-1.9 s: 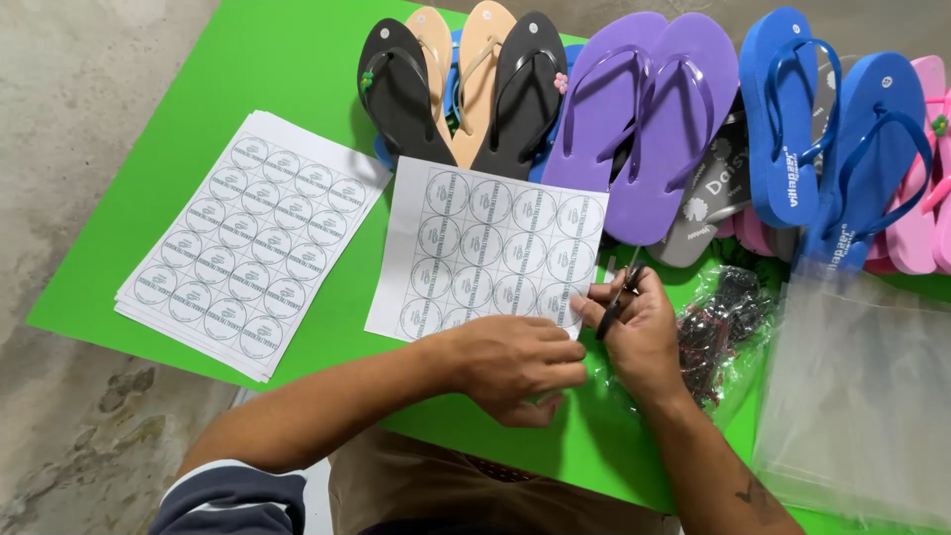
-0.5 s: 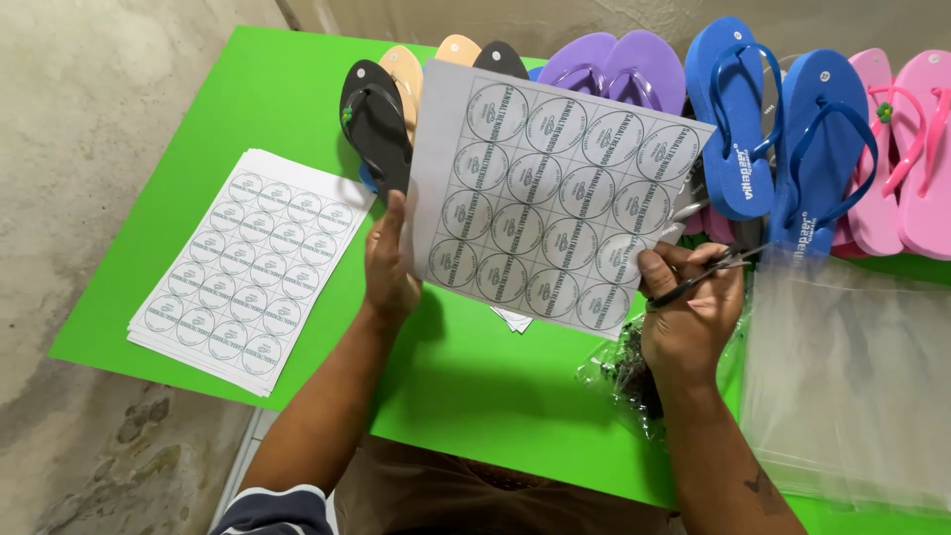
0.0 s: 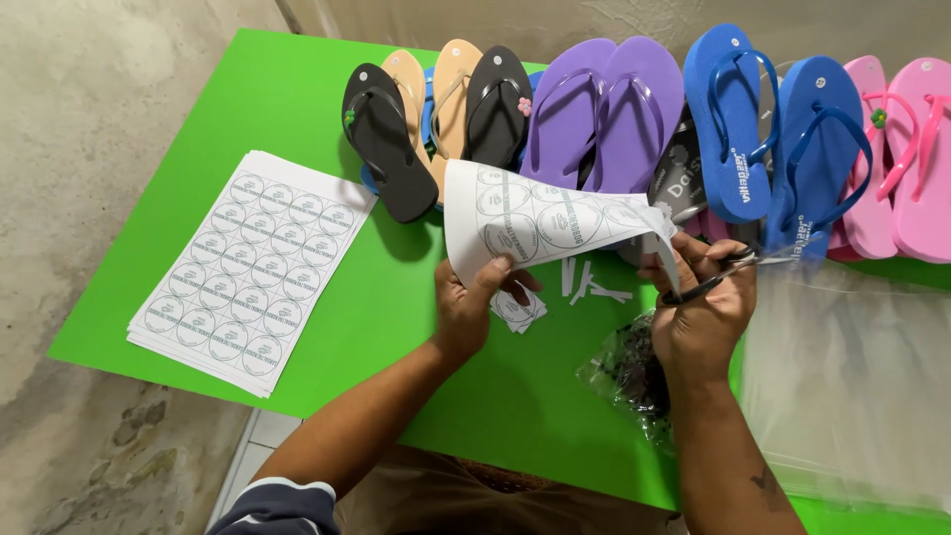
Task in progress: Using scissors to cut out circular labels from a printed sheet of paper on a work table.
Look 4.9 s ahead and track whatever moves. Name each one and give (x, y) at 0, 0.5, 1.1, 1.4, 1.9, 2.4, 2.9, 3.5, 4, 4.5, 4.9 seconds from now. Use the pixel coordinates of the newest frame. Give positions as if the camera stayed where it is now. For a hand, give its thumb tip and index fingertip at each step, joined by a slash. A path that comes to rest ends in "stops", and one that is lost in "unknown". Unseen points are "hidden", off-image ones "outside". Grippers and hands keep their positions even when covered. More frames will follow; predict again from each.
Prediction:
white sheet of printed circular labels: (553, 223) (572, 211) (561, 217) (564, 222) (563, 215) (562, 212) (572, 169) (525, 172) (417, 141) (456, 159) (466, 163)
black-handled scissors: (724, 273) (728, 269) (688, 257) (677, 256) (685, 257) (694, 255) (717, 242) (638, 241) (597, 267) (540, 304) (542, 302)
left hand: (508, 262)/(522, 254) (504, 269)/(502, 285) (424, 167)/(489, 196) (502, 234)/(491, 213) (500, 230)/(488, 218) (502, 229)/(487, 225) (400, 209)/(493, 206) (531, 271)/(534, 268) (482, 214)/(503, 230) (508, 255)/(516, 258) (509, 261)/(520, 260)
right hand: (676, 246)/(714, 255) (669, 243)/(708, 256) (634, 271)/(670, 259) (635, 259)/(682, 252) (643, 253)/(692, 249) (648, 252)/(695, 254) (660, 228)/(705, 242) (582, 244)/(629, 238) (571, 272)/(551, 289) (525, 306)/(528, 345) (527, 301)/(532, 348)

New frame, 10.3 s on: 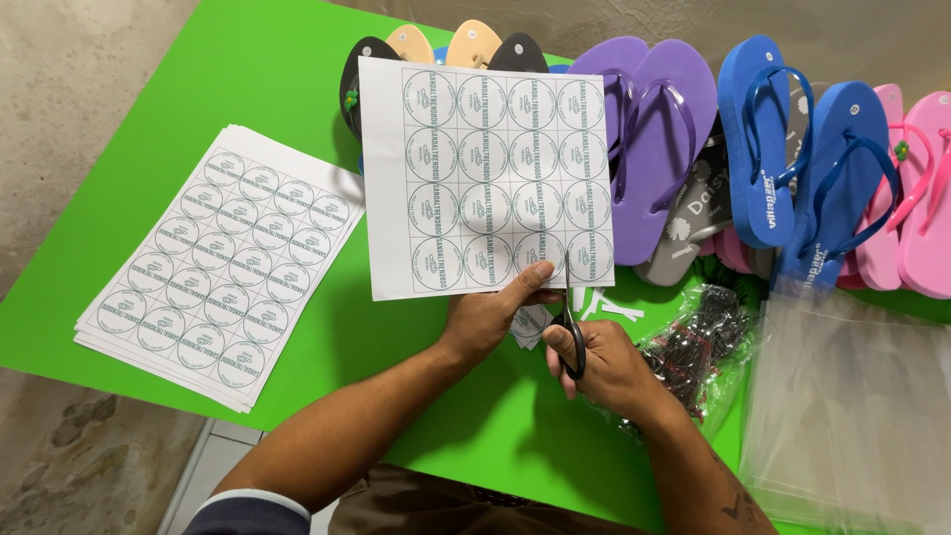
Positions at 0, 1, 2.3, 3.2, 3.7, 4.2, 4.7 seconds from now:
white sheet of printed circular labels: (487, 180) (497, 182) (497, 186) (507, 189) (507, 190) (507, 189) (516, 190)
right hand: (544, 324)/(551, 373) (546, 317)/(551, 371) (544, 320)/(554, 371) (555, 313)/(555, 367) (554, 313)/(554, 367) (552, 315)/(557, 369) (564, 308)/(560, 365)

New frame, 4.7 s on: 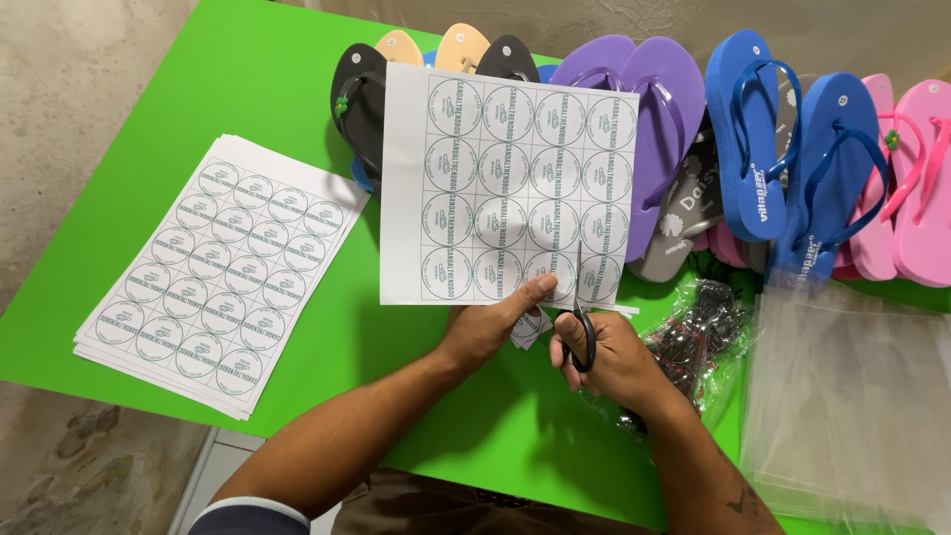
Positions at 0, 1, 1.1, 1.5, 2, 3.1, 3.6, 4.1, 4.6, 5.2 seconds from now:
white sheet of printed circular labels: (505, 192) (504, 192) (504, 192) (509, 188) (513, 193) (512, 193) (519, 197) (519, 198) (522, 196) (529, 201)
black-handled scissors: (578, 312) (579, 311) (579, 311) (578, 308) (582, 307) (582, 307) (589, 304) (587, 300) (589, 300) (595, 299)
left hand: (544, 289)/(543, 289) (546, 283)/(548, 280) (544, 293)/(544, 290) (536, 285)/(534, 282) (540, 298)/(537, 299) (542, 293)/(539, 298) (545, 304)/(542, 305) (544, 301)/(542, 304) (544, 295)/(544, 303) (547, 307)/(545, 310)
right hand: (557, 308)/(555, 365) (556, 307)/(556, 365) (554, 309)/(556, 365) (553, 309)/(557, 365) (563, 304)/(558, 360) (556, 306)/(559, 362) (569, 299)/(564, 356) (567, 298)/(564, 357) (567, 300)/(566, 359) (577, 294)/(568, 353)

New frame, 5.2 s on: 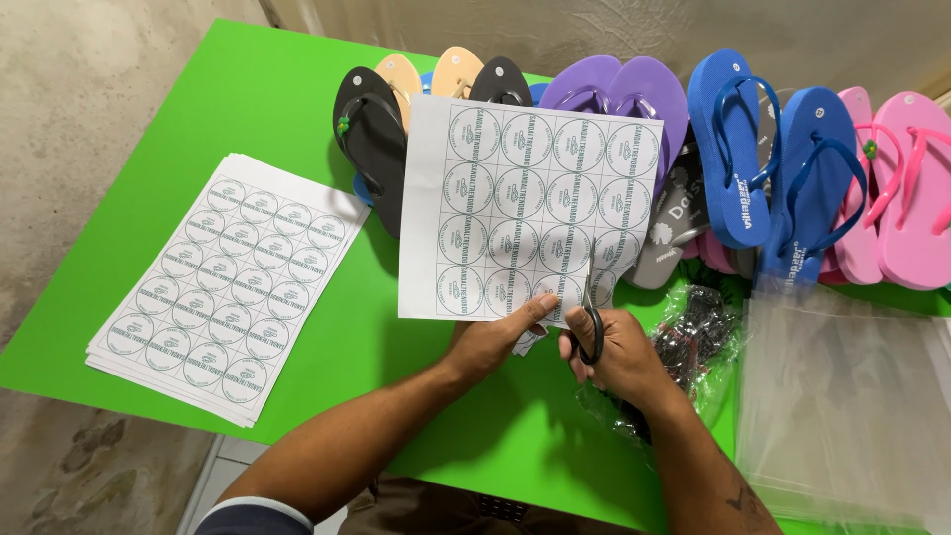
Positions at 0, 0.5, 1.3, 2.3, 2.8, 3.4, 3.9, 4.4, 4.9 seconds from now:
white sheet of printed circular labels: (522, 213) (521, 215) (521, 218) (529, 226) stops
left hand: (541, 313)/(540, 317) (543, 312)/(541, 317) (548, 309)/(546, 313) (555, 317)/(557, 328) (563, 307)/(562, 319) (557, 314)/(556, 323) (566, 321)/(570, 320) (568, 317)/(570, 318) (575, 308)/(572, 320)
right hand: (569, 300)/(563, 358) (569, 303)/(565, 361) (567, 300)/(562, 359) (579, 302)/(579, 358) stops

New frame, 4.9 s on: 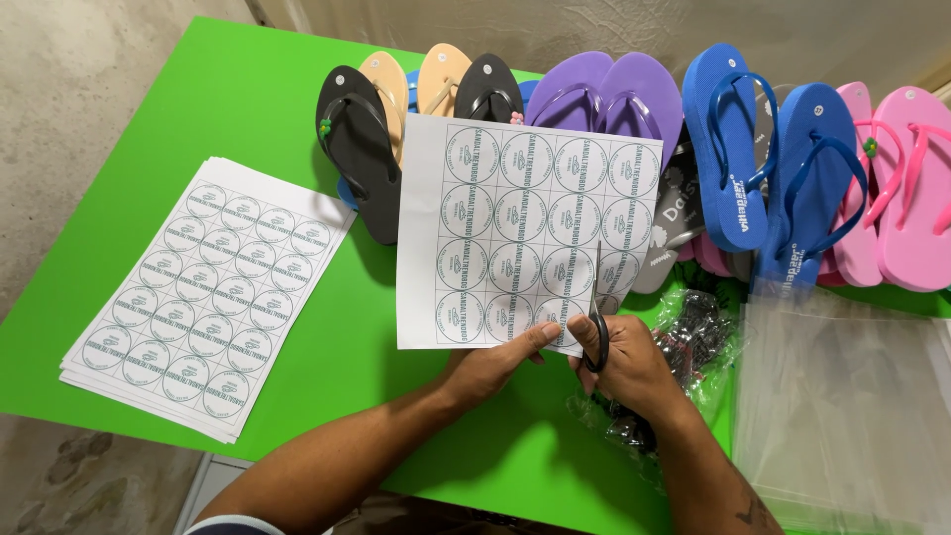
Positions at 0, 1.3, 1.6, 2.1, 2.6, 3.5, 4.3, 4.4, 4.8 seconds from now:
white sheet of printed circular labels: (522, 236) (532, 243) (532, 243) (532, 243) (540, 249) (539, 248) (568, 230) (568, 241) (551, 255)
black-handled scissors: (594, 309) (604, 306) (603, 306) (604, 307) (611, 306) (610, 305) (617, 302) (614, 308) (607, 310)
left hand: (564, 321)/(563, 331) (573, 330)/(575, 327) (577, 331)/(574, 334) (573, 328)/(573, 335) (571, 348)/(563, 352) (575, 341)/(568, 345) (337, 197)/(449, 211) (376, 193)/(454, 204) (497, 269)/(475, 260)
right hand: (571, 313)/(574, 369) (582, 305)/(593, 376) (583, 306)/(594, 380) (580, 307)/(592, 377) (592, 302)/(597, 374) (586, 302)/(597, 373) (589, 302)/(600, 358) (584, 304)/(602, 355) (575, 321)/(595, 374)

